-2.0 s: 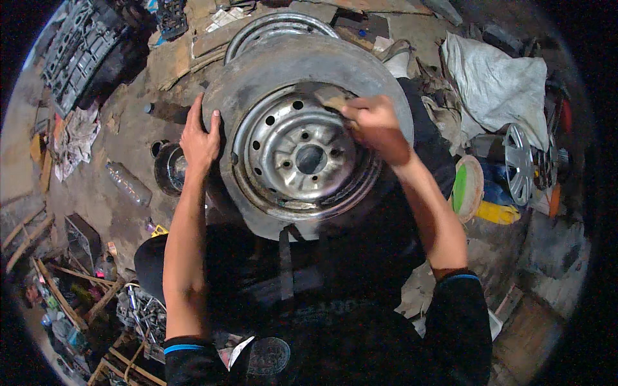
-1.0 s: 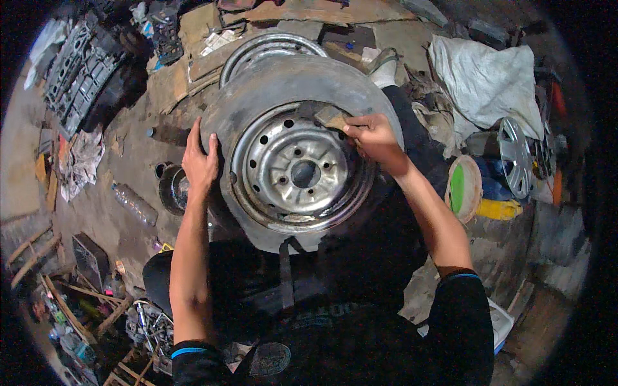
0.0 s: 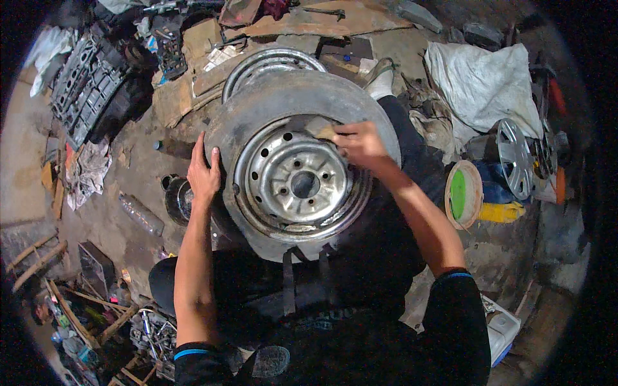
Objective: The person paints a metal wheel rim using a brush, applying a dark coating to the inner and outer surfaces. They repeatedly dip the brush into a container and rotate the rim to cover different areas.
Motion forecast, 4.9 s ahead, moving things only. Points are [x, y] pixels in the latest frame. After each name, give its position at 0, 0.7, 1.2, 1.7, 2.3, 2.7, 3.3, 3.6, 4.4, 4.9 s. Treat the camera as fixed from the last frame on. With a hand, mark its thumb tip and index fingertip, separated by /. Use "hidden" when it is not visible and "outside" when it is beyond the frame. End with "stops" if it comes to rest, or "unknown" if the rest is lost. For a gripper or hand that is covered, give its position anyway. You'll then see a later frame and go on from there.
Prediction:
wooden-handled paintbrush: [325, 131] [325, 128] [320, 133] [293, 135] [303, 135] [311, 138] [308, 133] [310, 131] [291, 137] [312, 132]
right hand: [330, 138]/[330, 129] [331, 136]/[330, 131] [327, 138]/[326, 134] [305, 140]/[307, 133] [315, 147]/[318, 136] [312, 151]/[319, 140] [316, 145]/[320, 138] [312, 142]/[315, 139] [296, 140]/[300, 127] [318, 146]/[319, 131]

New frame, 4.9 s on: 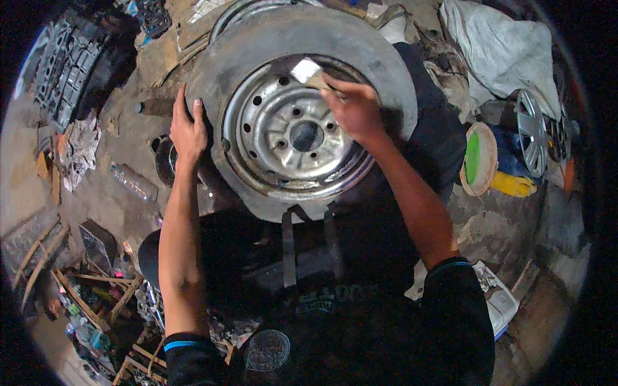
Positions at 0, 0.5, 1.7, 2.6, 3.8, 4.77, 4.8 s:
wooden-handled paintbrush: [315, 79] [307, 75] [314, 82] [314, 83] [303, 82] [296, 86] [299, 86]
right hand: [323, 95]/[324, 79] [316, 93]/[316, 71] [329, 99]/[326, 88] [321, 95]/[324, 81] [314, 95]/[318, 83] [304, 97]/[306, 85] [313, 98]/[314, 85]

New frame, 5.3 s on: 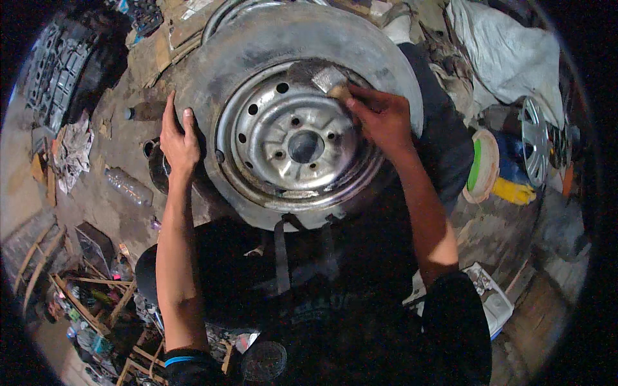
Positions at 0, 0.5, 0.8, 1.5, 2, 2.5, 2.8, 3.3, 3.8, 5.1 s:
wooden-handled paintbrush: [338, 90] [305, 85] [312, 88] [297, 88] [340, 91] [309, 89] [325, 86] [284, 99] [345, 93] [338, 89]
right hand: [335, 99]/[337, 87] [329, 99]/[330, 88] [329, 102]/[331, 93] [315, 103]/[320, 95] [341, 107]/[346, 101] [320, 105]/[323, 98] [326, 103]/[330, 95] [304, 107]/[309, 99] [340, 101]/[348, 96] [350, 104]/[355, 100]

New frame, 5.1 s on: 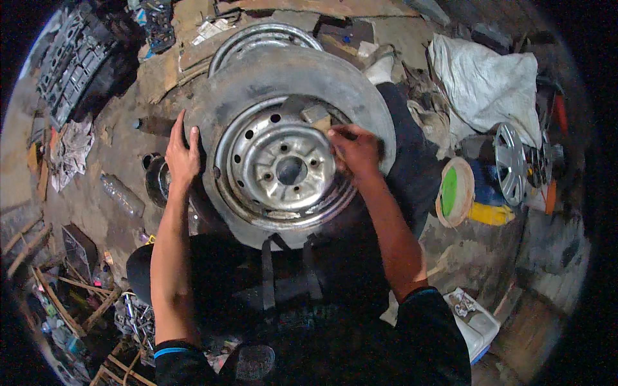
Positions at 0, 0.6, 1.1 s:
wooden-handled paintbrush: [322, 123] [321, 123] [340, 137]

